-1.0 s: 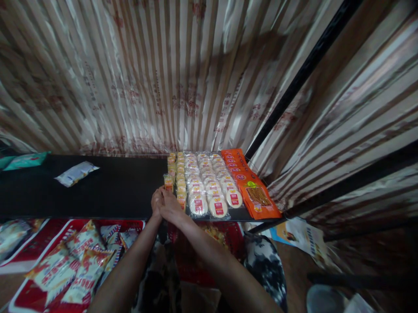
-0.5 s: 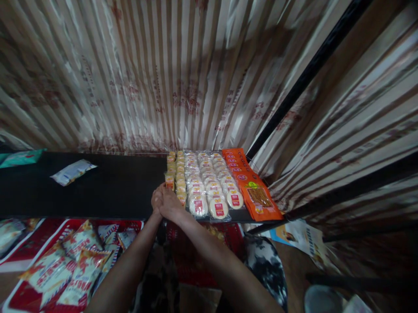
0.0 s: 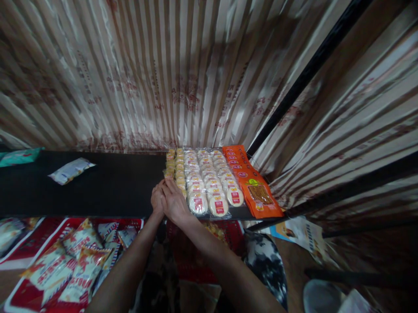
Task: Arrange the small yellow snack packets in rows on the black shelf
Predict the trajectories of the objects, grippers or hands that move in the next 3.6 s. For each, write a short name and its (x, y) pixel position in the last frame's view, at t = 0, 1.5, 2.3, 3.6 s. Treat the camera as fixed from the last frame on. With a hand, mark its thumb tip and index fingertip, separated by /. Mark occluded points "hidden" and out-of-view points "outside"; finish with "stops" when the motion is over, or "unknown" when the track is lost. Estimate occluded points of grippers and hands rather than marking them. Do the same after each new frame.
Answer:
left hand: (165, 190)/(166, 181) (163, 186)/(163, 181) (175, 207)/(175, 198) (176, 227)/(180, 219)
right hand: (162, 196)/(160, 185) (184, 212)/(182, 198) (181, 217)/(178, 202) (183, 237)/(178, 224)

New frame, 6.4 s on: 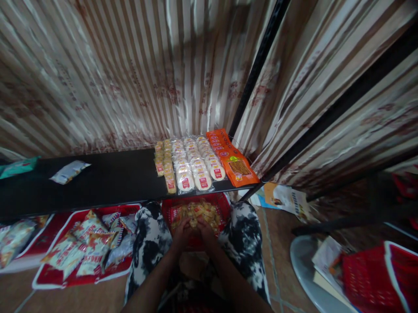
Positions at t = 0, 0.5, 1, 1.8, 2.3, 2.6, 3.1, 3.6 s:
small yellow snack packet: (193, 223) (191, 221) (190, 221) (185, 218) (186, 221) (187, 217) (183, 218) (181, 220)
left hand: (189, 229)/(191, 219) (187, 227)/(188, 218) (185, 228)/(186, 217) (180, 230)/(182, 217) (181, 230)/(184, 219) (183, 229)/(185, 220) (184, 227)/(184, 222) (184, 224)/(182, 222)
right hand: (197, 222)/(194, 221) (195, 225)/(192, 223) (194, 225)/(190, 223) (189, 225)/(187, 219) (189, 225)/(188, 216) (189, 228)/(188, 219) (188, 232)/(184, 223) (191, 229)/(184, 223)

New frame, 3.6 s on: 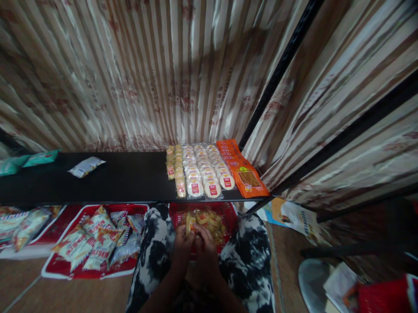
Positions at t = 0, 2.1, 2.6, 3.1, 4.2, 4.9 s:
small yellow snack packet: (190, 224) (172, 179) stops
right hand: (199, 235)/(192, 228) (163, 187)/(157, 179) (163, 188)/(157, 179) (163, 190)/(164, 180) unknown

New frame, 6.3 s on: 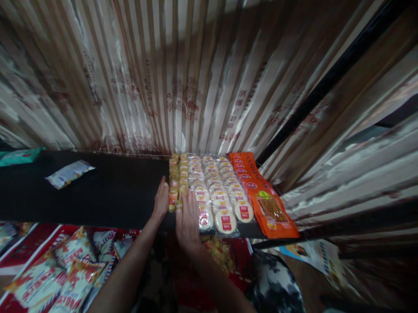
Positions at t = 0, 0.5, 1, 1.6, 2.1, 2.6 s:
left hand: (165, 183)/(165, 177) (164, 166)/(168, 164) (166, 164)/(171, 163) (165, 161)/(170, 159) (167, 160)/(173, 159) unknown
right hand: (180, 209)/(184, 193) (185, 181)/(185, 172) (180, 178)/(181, 170) (182, 175)/(182, 168) (183, 174)/(182, 167) (185, 175)/(186, 168)

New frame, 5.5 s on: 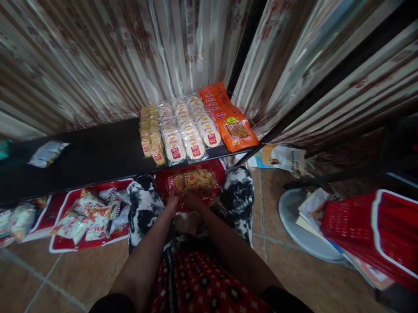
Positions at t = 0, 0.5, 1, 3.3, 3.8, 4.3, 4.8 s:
small yellow snack packet: hidden hidden hidden (186, 189) (185, 187) (175, 182) (169, 180)
left hand: (183, 197)/(179, 186) (180, 191)/(178, 186) (179, 191)/(178, 190) (186, 198)/(183, 185) (185, 196)/(183, 184) (175, 191)/(172, 179) (171, 191)/(168, 181)
right hand: (182, 198)/(175, 196) (182, 202)/(175, 198) (179, 203)/(172, 199) (192, 178)/(190, 181) (192, 174)/(192, 172) (178, 169)/(179, 168) (174, 169)/(171, 171)

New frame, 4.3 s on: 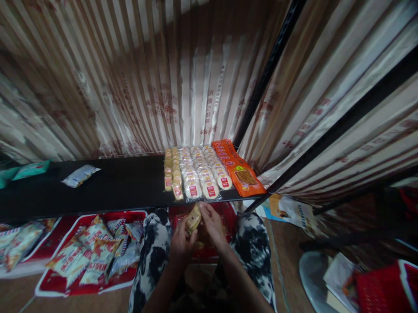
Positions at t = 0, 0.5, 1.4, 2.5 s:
small yellow snack packet: (193, 219) (189, 217) (189, 213) (177, 212)
left hand: (192, 230)/(189, 216) (190, 228)/(186, 218) (187, 223)/(188, 218) (174, 220)/(173, 213)
right hand: (200, 206)/(197, 205) (197, 205)/(191, 208) (192, 211)/(191, 208) (180, 214)/(178, 209)

